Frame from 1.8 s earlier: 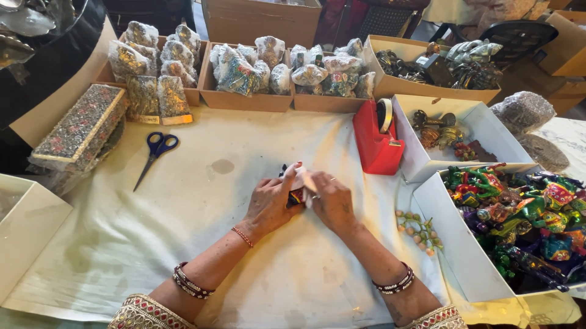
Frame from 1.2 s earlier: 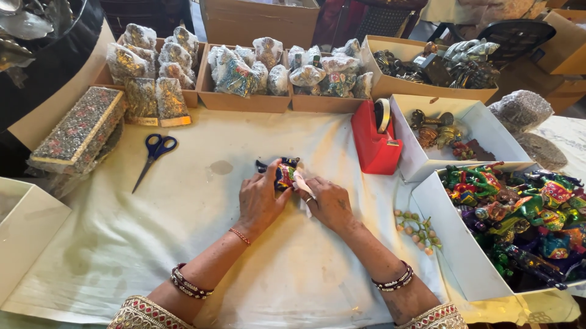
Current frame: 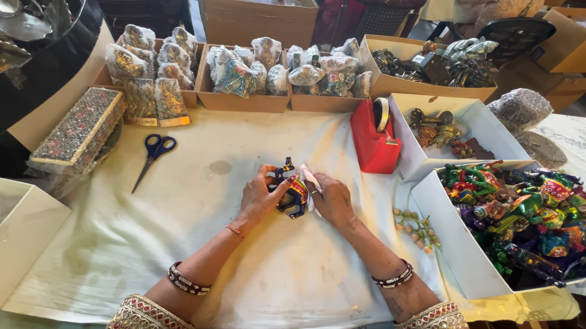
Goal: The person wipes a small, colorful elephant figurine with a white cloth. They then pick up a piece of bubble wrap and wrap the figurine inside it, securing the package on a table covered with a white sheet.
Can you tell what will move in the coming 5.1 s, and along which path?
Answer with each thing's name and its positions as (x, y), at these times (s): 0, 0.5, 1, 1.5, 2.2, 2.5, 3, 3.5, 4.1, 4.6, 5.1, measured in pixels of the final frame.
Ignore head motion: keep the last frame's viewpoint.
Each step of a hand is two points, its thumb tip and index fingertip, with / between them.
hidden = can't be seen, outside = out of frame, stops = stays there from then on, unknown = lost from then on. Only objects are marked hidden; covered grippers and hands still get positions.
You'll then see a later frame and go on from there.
white wiping cloth: (309, 181) (295, 172) (308, 174) (294, 175) (301, 174) (301, 180) (313, 182) (286, 175) (314, 173) (285, 173) (307, 167)
left hand: (291, 182)/(276, 172) (291, 182)/(279, 169) (291, 181)/(279, 168) (291, 184)/(281, 173) (293, 189)/(289, 171) (294, 188)/(292, 182) (296, 189)/(289, 179) (295, 202)/(292, 182) (301, 197)/(298, 178) (299, 198)/(291, 186) (301, 197)/(294, 179)
right hand: (309, 183)/(309, 179) (307, 195)/(295, 171) (315, 187)/(309, 173) (307, 196)/(297, 172) (302, 186)/(308, 173) (313, 195)/(303, 172) (314, 171)/(307, 170) (307, 195)/(300, 174) (321, 170)/(315, 175) (301, 193)/(298, 171) (316, 176)/(317, 170)

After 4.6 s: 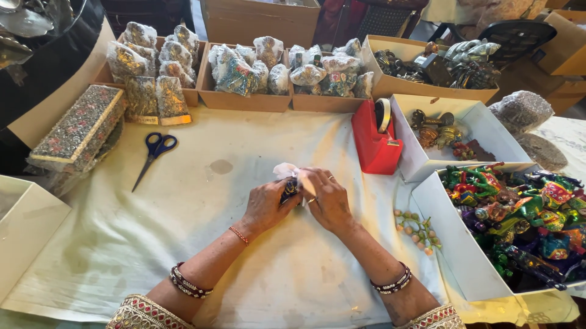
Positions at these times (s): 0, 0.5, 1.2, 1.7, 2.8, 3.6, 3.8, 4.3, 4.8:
colorful elephant figurine: (290, 189) (299, 186) (298, 186) (291, 187) (303, 185) (300, 187) (295, 187) (305, 185) (298, 178)
white wiping cloth: (287, 172) (309, 167) (310, 173) (299, 173) (324, 172) (315, 169) (299, 172) (344, 157) (341, 168)
left hand: (301, 197)/(293, 186) (303, 196)/(296, 179) (302, 197)/(296, 179) (298, 197)/(294, 179) (303, 198)/(298, 178) (303, 198)/(301, 177) (302, 197)/(290, 189) (301, 197)/(300, 175) (296, 189)/(292, 169)
right hand: (303, 193)/(300, 170) (318, 175)/(319, 169) (317, 172)/(315, 168) (313, 180)/(314, 168) (331, 168)/(333, 163) (326, 171)/(330, 162) (307, 182)/(311, 170) (338, 170)/(353, 149) (319, 171)/(322, 156)

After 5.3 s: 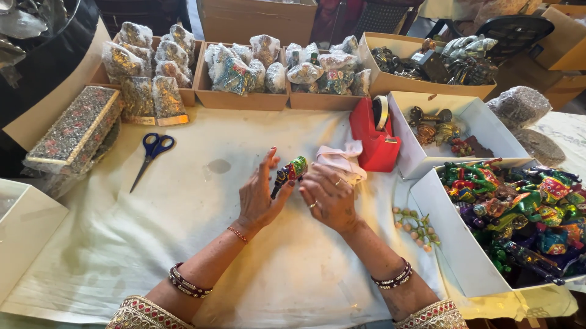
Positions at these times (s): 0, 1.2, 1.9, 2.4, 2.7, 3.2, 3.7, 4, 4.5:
left hand: (291, 181)/(272, 148) (300, 208)/(300, 199) (301, 204)/(304, 197) (301, 204)/(304, 197) (300, 204)/(304, 198) (299, 206)/(304, 196) (297, 204)/(302, 196) (298, 207)/(306, 199) (155, 283)/(156, 278)
right hand: (304, 183)/(306, 179) (286, 227)/(286, 216) (287, 223)/(294, 217) (286, 225)/(289, 214) (286, 224)/(291, 216) (288, 223)/(291, 215) (290, 222)/(289, 212) (292, 217)/(294, 208) (287, 209)/(300, 206)

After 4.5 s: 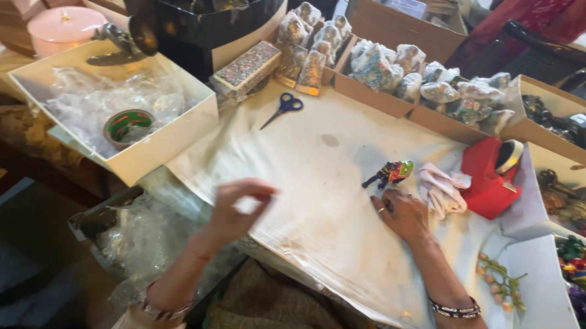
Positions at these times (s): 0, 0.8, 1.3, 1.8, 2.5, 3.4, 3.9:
left hand: (272, 196)/(275, 193) (210, 249)/(198, 240) (200, 243)/(196, 246) (188, 222)/(187, 214) (202, 229)/(201, 215) (231, 247)/(226, 229) (192, 260)/(173, 227)
right hand: (373, 201)/(386, 206) (378, 200)/(389, 201) (378, 200)/(388, 201) (379, 200)/(387, 202) (271, 308)/(275, 306) (243, 267)/(242, 246) (258, 251)/(260, 237)

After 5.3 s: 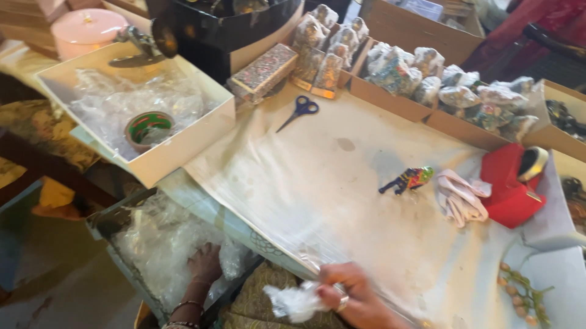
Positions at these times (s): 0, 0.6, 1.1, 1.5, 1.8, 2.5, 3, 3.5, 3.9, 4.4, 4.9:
colorful elephant figurine: (410, 180) (410, 180) (410, 180) (402, 159) (390, 152) stops
piece of clear bubble wrap: (295, 301) (371, 224) (368, 233) (371, 229) (393, 212) (421, 223) (431, 190) (419, 178) (412, 186) (421, 194) (418, 202)
left hand: (214, 263)/(218, 246) (248, 254)/(249, 252) (404, 196)/(407, 164) (407, 167)/(410, 150) (395, 162)/(390, 135) (419, 209)/(414, 203) (409, 183)/(405, 185) (415, 184)/(422, 182) (417, 192)/(420, 179) (417, 186)/(414, 180) (417, 191)/(416, 185)
right hand: (322, 291)/(332, 299) (401, 207)/(403, 202) (396, 213)/(394, 206) (398, 212)/(396, 207) (425, 201)/(426, 194) (439, 193)/(440, 188) (452, 188)/(460, 181) (411, 202)/(432, 182) (421, 205)/(422, 191) (434, 192)/(432, 188) (428, 193)/(430, 191)

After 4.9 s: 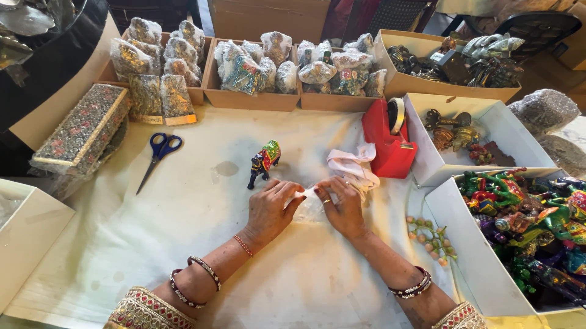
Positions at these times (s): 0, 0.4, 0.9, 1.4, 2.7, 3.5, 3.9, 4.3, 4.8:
piece of clear bubble wrap: (309, 206) (311, 203) (311, 205) (310, 191) (320, 193) (307, 206) (295, 192) (297, 206) (300, 210)
left hand: (303, 197)/(299, 192) (301, 194)/(297, 190) (304, 198)/(300, 193) (295, 186)/(284, 175) (305, 195)/(305, 178) (299, 196)/(308, 194) (272, 178)/(277, 190) (279, 187)/(267, 162) (297, 210)/(297, 197)
right hand: (317, 191)/(318, 187) (325, 190)/(319, 181) (330, 196)/(319, 180) (338, 177)/(332, 173) (338, 171)/(333, 172) (324, 174)/(322, 179) (328, 165)/(322, 172) (323, 180)/(321, 177) (311, 189)/(312, 184)

